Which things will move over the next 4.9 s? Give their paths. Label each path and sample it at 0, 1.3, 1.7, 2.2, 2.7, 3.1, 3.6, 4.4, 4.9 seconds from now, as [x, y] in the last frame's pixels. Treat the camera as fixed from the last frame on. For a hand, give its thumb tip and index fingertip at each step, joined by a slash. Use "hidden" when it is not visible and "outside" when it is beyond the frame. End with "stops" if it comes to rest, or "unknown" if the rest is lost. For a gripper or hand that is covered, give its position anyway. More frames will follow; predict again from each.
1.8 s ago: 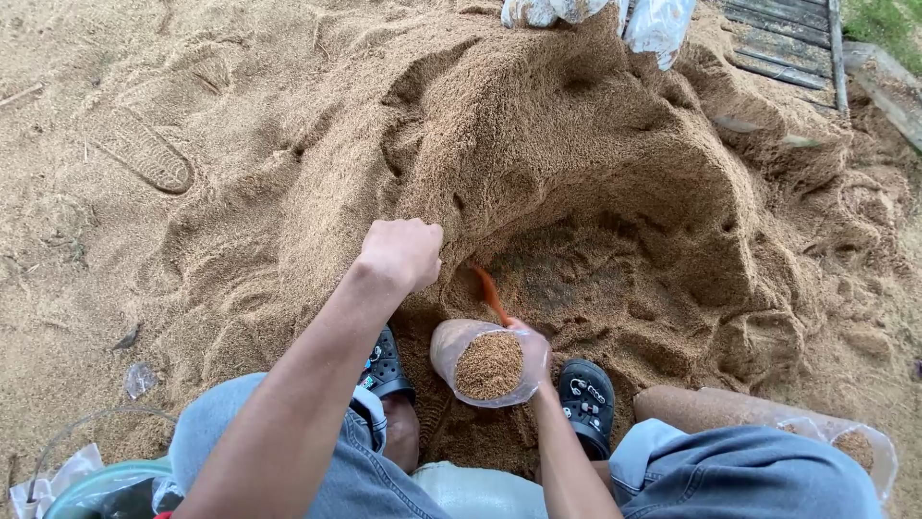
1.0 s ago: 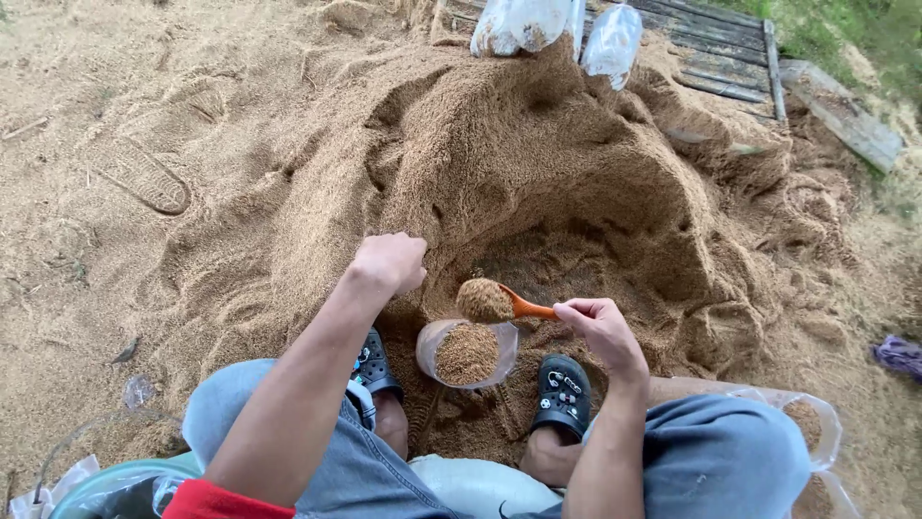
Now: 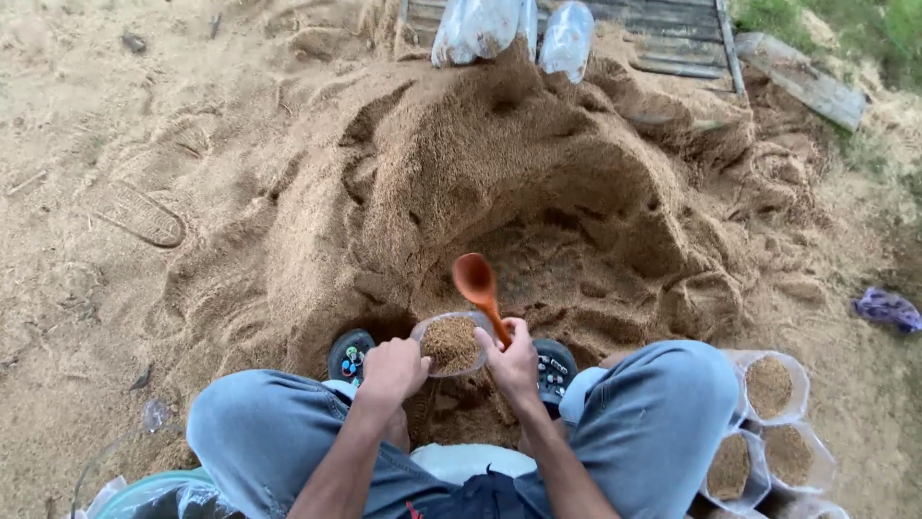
orange plastic scoop: [487, 301] [511, 292] [526, 254] [540, 241] [571, 238] [584, 255] [493, 341] [460, 284] [511, 270]
clear plastic bag of sawdust: [451, 345] [473, 307] [490, 285] [497, 272] [524, 264] [531, 261] [513, 250] stops
left hand: [426, 364]/[406, 368] [431, 309]/[427, 327] [457, 285]/[448, 299] [465, 272]/[457, 282] [493, 280]/[487, 290] [500, 253]/[497, 273] [419, 215]/[423, 216] [395, 217]/[413, 205] [391, 228]/[410, 225]
right hand: [468, 332]/[490, 327] [507, 305]/[506, 317] [529, 279]/[524, 295] [541, 270]/[538, 281] [561, 266]/[559, 276] [592, 277]/[567, 287] [494, 360]/[492, 360] [470, 302]/[463, 317] [531, 292]/[520, 310]

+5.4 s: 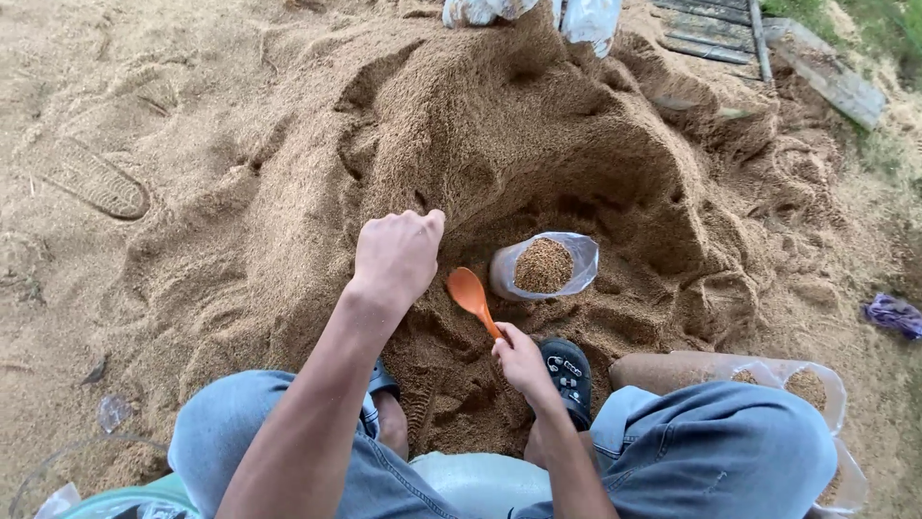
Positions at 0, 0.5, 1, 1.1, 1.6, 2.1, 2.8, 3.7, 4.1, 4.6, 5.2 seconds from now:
orange plastic scoop: [480, 308] [472, 311] [443, 323] [454, 314] [509, 288] [515, 289] [435, 309] [536, 289] [478, 302] [447, 300] [449, 302]
left hand: [406, 241]/[424, 239] [411, 230]/[423, 232] [410, 232]/[423, 230] [409, 235]/[422, 234] [401, 242]/[413, 241] [387, 253]/[401, 248] [403, 245]/[416, 241] [400, 252]/[413, 249] [401, 250]/[414, 248] [396, 246]/[409, 241] [404, 251]/[412, 242]
right hand: [500, 341]/[490, 328] [484, 346]/[483, 333] [460, 345]/[448, 352] [472, 334]/[461, 346] [529, 313]/[515, 339] [541, 305]/[530, 341] [451, 329]/[441, 332] [557, 317]/[544, 337] [493, 332]/[484, 323] [464, 325]/[461, 313] [465, 318]/[460, 328]

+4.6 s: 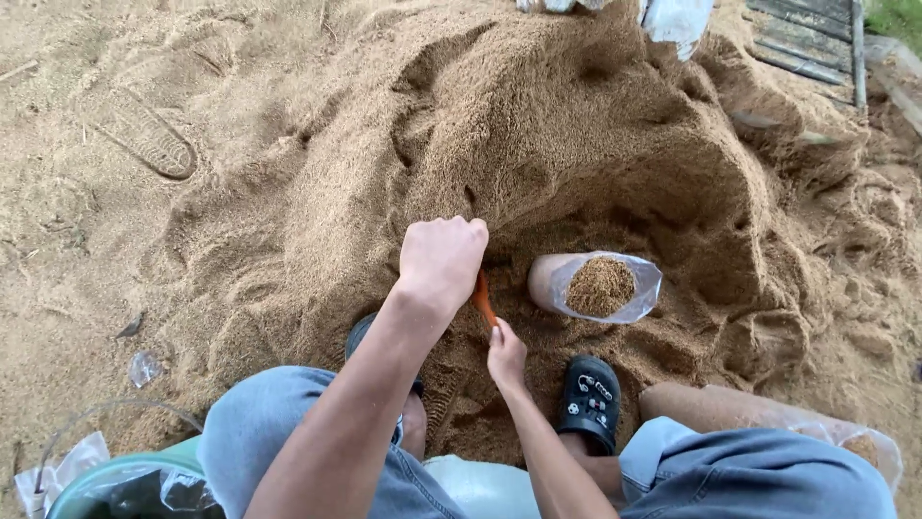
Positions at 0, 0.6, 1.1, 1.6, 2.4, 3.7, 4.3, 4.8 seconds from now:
orange plastic scoop: [483, 301] [489, 307] [605, 322] [588, 289] [494, 289] [638, 291] [501, 288] [496, 284]
left hand: [452, 251]/[465, 247] [459, 256]/[467, 247] [467, 264]/[469, 256] [468, 264]/[468, 258] [459, 258]/[462, 249] [471, 262]/[468, 248] [460, 254]/[465, 250] [450, 253]/[458, 254]
right hand: [498, 330]/[495, 317] [503, 327]/[497, 336] [624, 355]/[607, 366] [590, 348]/[595, 323] [503, 315]/[500, 308] [660, 331]/[661, 315] [511, 317]/[506, 301] [508, 311]/[504, 301]

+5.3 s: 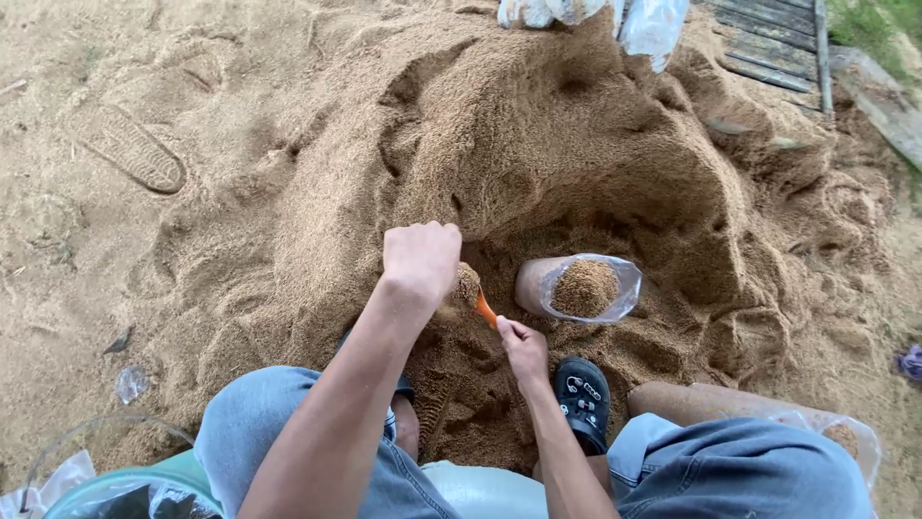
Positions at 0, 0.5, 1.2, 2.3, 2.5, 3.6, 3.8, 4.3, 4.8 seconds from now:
orange plastic scoop: [480, 303] [612, 303] [496, 294] [487, 316] [550, 309] [491, 286] [454, 315] [441, 335] [524, 314]
right hand: [500, 322]/[494, 324] [641, 330]/[629, 335] [514, 332]/[510, 316] [513, 330]/[509, 344] [584, 323]/[577, 337] [495, 327]/[493, 308] [470, 352]/[463, 332] [460, 354]/[455, 348] [559, 326]/[555, 331]

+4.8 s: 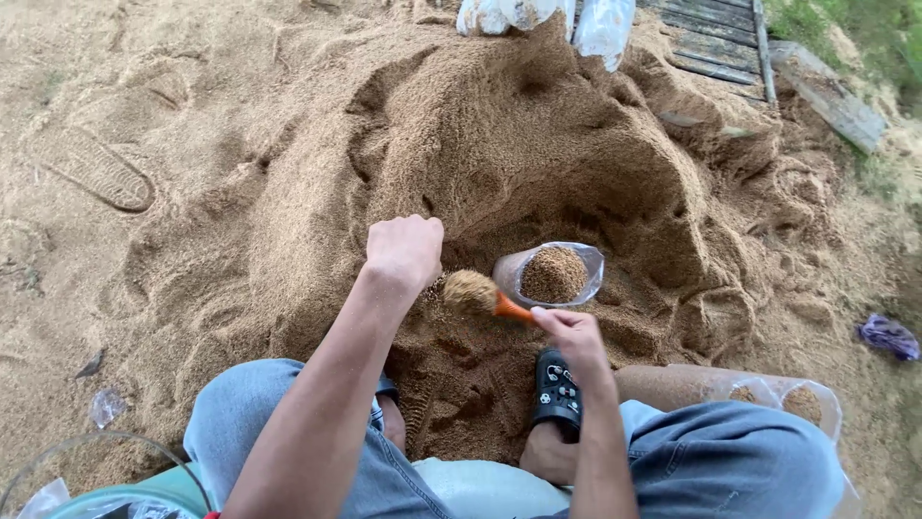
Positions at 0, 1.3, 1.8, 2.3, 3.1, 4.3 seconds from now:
orange plastic scoop: [500, 303] [445, 295] [421, 320] [477, 299] [561, 243] [420, 327]
right hand: [534, 312]/[530, 317] [464, 337]/[456, 313] [444, 341]/[436, 337] [510, 312]/[504, 319] [583, 289]/[578, 273] [434, 347]/[427, 344]

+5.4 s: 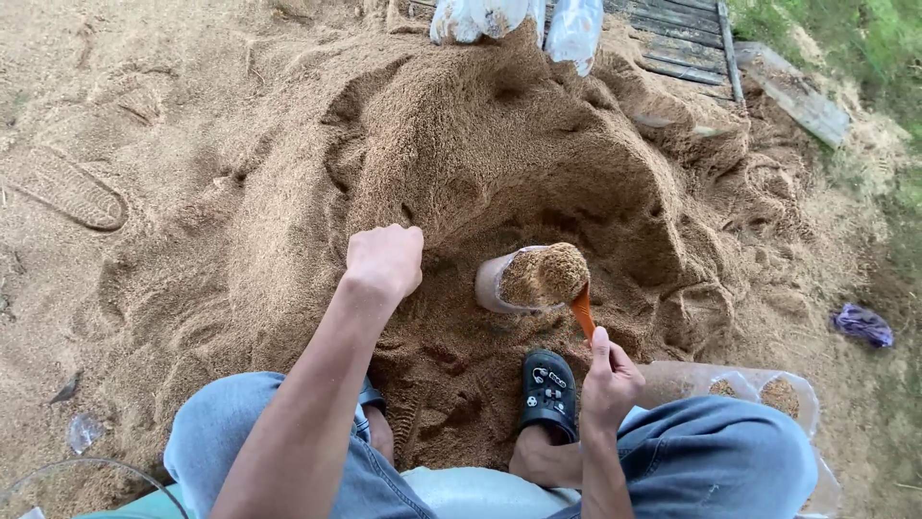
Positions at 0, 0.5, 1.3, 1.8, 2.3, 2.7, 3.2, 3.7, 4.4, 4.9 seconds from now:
orange plastic scoop: [578, 300] [504, 290] [427, 341] [504, 299] [588, 270] [702, 228] [565, 248] [539, 260] [516, 301] [507, 302]
clear plastic bag of sawdust: [527, 280] [527, 280] [527, 280] [527, 280] [527, 280] [527, 280] [535, 289] [523, 299] [500, 330] [491, 331]
left hand: [398, 268]/[396, 269] [397, 267]/[391, 268] [389, 268]/[395, 260] [397, 267]/[402, 266] [415, 268]/[409, 260] [476, 295]/[456, 279] [498, 302]/[472, 302] [484, 305]/[469, 311] [456, 331]/[445, 341] [446, 335]/[436, 336]
right hand: [602, 334]/[587, 338] [527, 338]/[524, 326] [454, 359]/[448, 361] [545, 320]/[541, 329] [634, 317]/[631, 308] [736, 278]/[719, 271] [580, 279]/[591, 288] [572, 295]/[573, 301] [548, 323]/[549, 331] [540, 325]/[543, 341]

